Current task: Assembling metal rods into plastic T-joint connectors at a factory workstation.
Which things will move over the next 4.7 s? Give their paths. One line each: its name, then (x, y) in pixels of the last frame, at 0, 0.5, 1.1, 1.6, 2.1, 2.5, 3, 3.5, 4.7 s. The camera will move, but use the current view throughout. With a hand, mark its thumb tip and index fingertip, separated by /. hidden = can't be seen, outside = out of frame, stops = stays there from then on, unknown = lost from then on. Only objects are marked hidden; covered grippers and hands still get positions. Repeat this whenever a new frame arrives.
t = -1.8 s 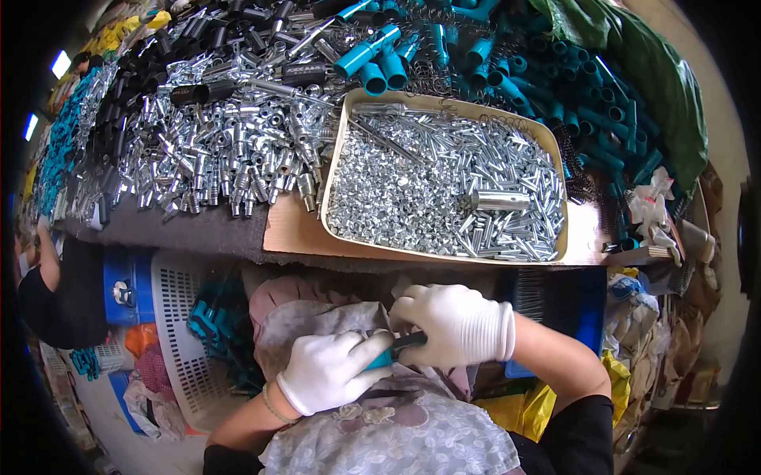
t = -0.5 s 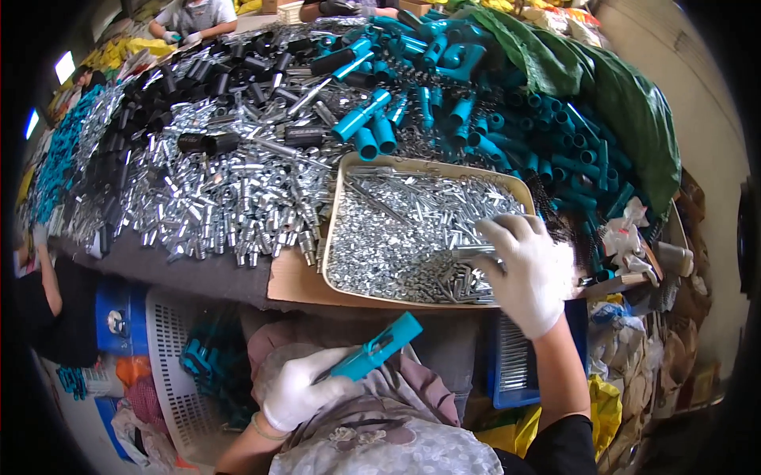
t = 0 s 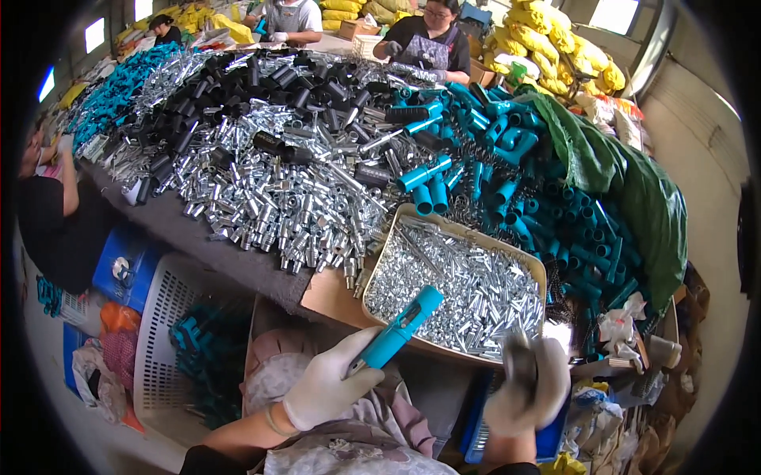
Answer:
teal plastic tube with metal rod: (400, 330) (402, 326) (392, 356) (374, 342) (384, 365) (387, 389) (377, 394) (365, 408) (369, 362)
large steel cylinder tool: (518, 360) (490, 300) (521, 298) stops
left hand: (380, 377)/(381, 335) (380, 370)/(378, 321) (368, 392)/(360, 350) (320, 360)/(376, 363) (360, 394)/(362, 361) (356, 407)/(369, 380) (349, 411)/(360, 386) (344, 424)/(356, 394) (349, 356)/(367, 360)
right hand: (501, 349)/(505, 342) (475, 307)/(481, 274) (432, 308)/(440, 292) (450, 288)/(450, 287) (459, 322)/(448, 320) (417, 371)/(415, 366) (390, 408)/(385, 382) (384, 418)/(378, 394) (436, 310)/(442, 304)

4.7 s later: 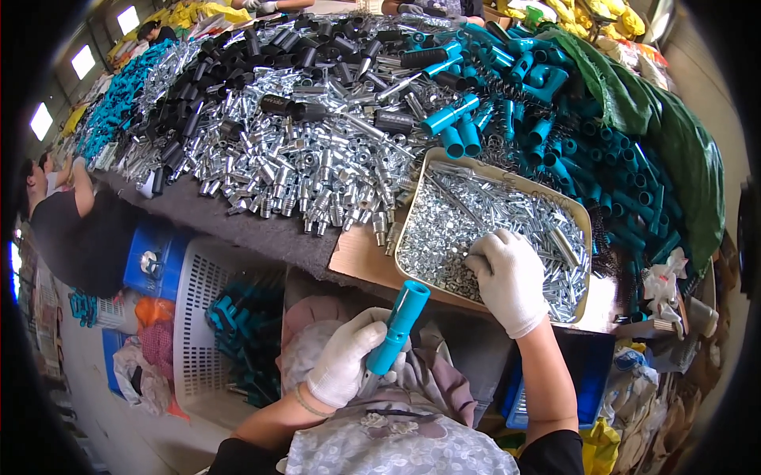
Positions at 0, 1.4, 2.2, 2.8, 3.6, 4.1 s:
teal plastic tube with metal rod: (398, 328) (396, 320) (333, 298) (377, 321) (423, 350) (450, 365)
black grip sleeve: (394, 122) (394, 122) (382, 120) (430, 279) (447, 360) (446, 371)
left hand: (376, 322)/(397, 325) (386, 345)/(388, 318) (305, 320)/(348, 306) (361, 341)/(381, 319) (436, 380)/(433, 332) (452, 394)/(442, 341)
right hand: (469, 263)/(475, 256) (397, 335)/(407, 316) (394, 132)/(388, 113) (426, 304)/(415, 247) (452, 359)/(464, 319) (593, 228)/(595, 224)

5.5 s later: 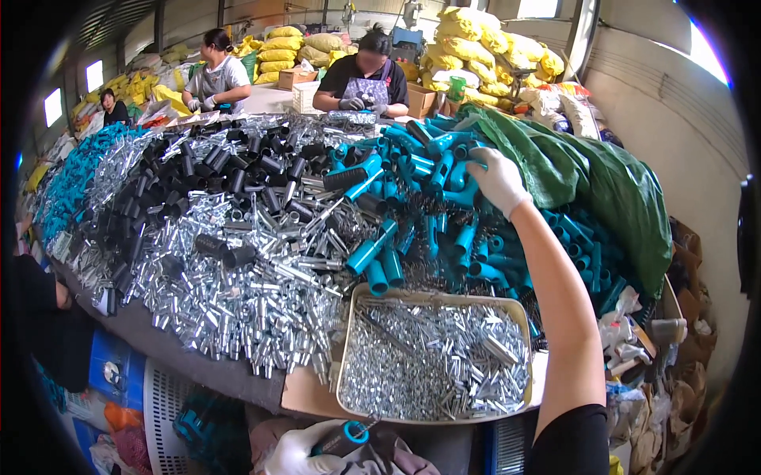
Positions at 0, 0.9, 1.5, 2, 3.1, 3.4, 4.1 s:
teal plastic tube with metal rod: (351, 436) (336, 424) (347, 472) (358, 465) outside outside outside
black grip sleeve: (335, 443) (332, 465) outside (347, 471) outside outside outside
teal and black pistol-grip handle: (466, 186) (474, 190) (479, 214) (451, 384) (437, 457) (393, 455) (416, 458)
left hand: (351, 464)/(343, 417) (334, 457)/(345, 414) outside/(341, 463) outside/(350, 453) outside/(356, 452) outside/(324, 457) outside
right hand: (466, 167)/(471, 156) (481, 149)/(480, 156) (496, 226)/(504, 198) (453, 411)/(399, 415) (378, 455)/(360, 434) outside/(384, 441) outside

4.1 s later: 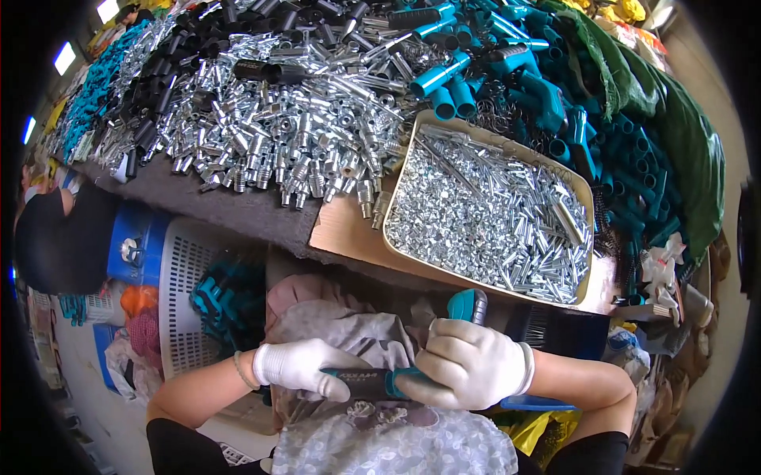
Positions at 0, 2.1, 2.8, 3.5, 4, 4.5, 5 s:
teal plastic tube with metal rod: (363, 382) (376, 377) (375, 323) (399, 336) (397, 353) (404, 355) (403, 350)
black grip sleeve: (357, 384) (366, 378) (402, 358) hidden hidden hidden hidden
teal and black pistol-grip handle: (452, 338) (428, 374) (436, 388) (483, 348) (483, 353) (490, 348) (498, 340)
steel nozzle fitting: hidden hidden hidden (316, 280) (345, 335) (333, 338) (342, 339)
left hand: (350, 401)/(366, 379) (352, 366)/(354, 346) (356, 272)/(357, 255) (307, 265)/(315, 263) (348, 344)/(343, 325) (349, 354)/(344, 326) (360, 356)/(351, 321)
right hand: (435, 380)/(403, 377) (488, 347)/(434, 332) (384, 354)/(373, 339) (390, 352)/(388, 299) (383, 365)/(380, 336) (385, 367)/(381, 335) (385, 362)/(383, 327)

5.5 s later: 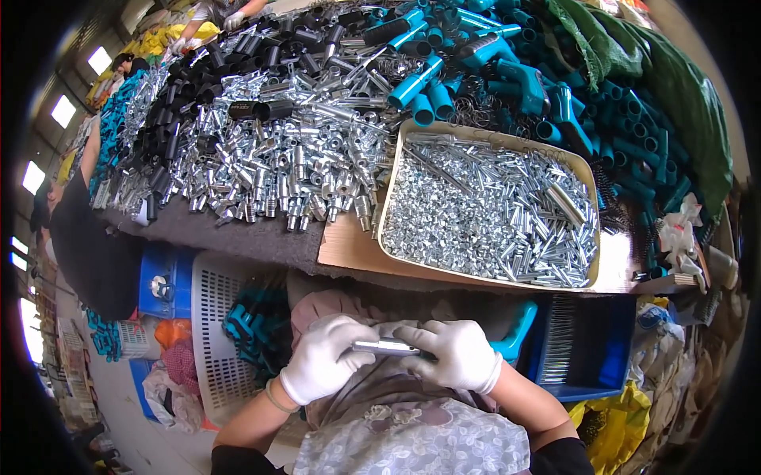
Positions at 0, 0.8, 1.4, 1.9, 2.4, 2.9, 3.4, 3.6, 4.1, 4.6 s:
teal plastic tube with metal rod: (416, 351) (422, 348) (404, 345) hidden hidden hidden hidden hidden hidden (454, 349)
teal and black pistol-grip handle: (516, 336) (518, 336) (500, 333) (463, 321) (466, 331) (469, 340) (482, 320) (443, 355) (451, 338) (386, 340)
steel nozzle fitting: (361, 346) (372, 340) hidden hidden hidden hidden hidden hidden hidden (501, 344)
left hand: (373, 354)/(368, 336) (370, 355)/(373, 337) (364, 355)/(370, 329) (409, 386)/(418, 382) (416, 441)/(436, 438) (411, 382)/(430, 373) (395, 371)/(416, 365) (409, 415)/(429, 410) (399, 382)/(414, 369) (388, 381)/(381, 310)
right hand: (405, 365)/(400, 331) (406, 363)/(402, 330) (389, 355)/(388, 333) (372, 375)/(359, 352) (382, 388)/(368, 366) (386, 376)/(376, 347) (379, 365)/(374, 340) (394, 408)/(360, 383) (371, 372)/(358, 345) (418, 353)/(412, 343)

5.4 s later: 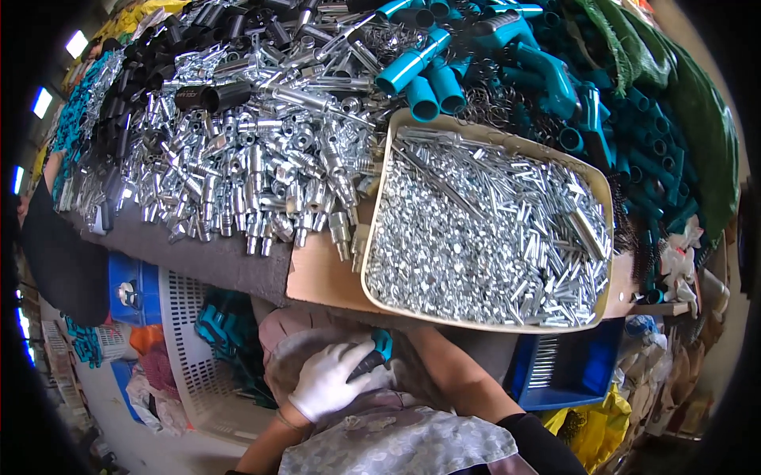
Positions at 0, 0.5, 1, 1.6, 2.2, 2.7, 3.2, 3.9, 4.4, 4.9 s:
teal and black pistol-grip handle: (372, 354) (369, 364) (390, 332) hidden hidden hidden (246, 343) (244, 314) hidden hidden
left hand: (370, 377)/(369, 346) (375, 369)/(366, 348) (392, 343)/(378, 324) (393, 334)/(384, 322) (393, 326)/(387, 311) (393, 328)/(386, 312) (253, 378)/(230, 339) (254, 323)/(251, 322) (258, 338)/(257, 319) (286, 170)/(286, 141)
right hand: (396, 277)/(382, 272) (438, 346)/(429, 337) (393, 301)/(396, 290) (376, 302)/(378, 285) (381, 291)/(382, 279) (381, 297)/(381, 281) (429, 297)/(422, 284) (403, 314)/(394, 313) (472, 386)/(442, 374) (375, 89)/(363, 88)

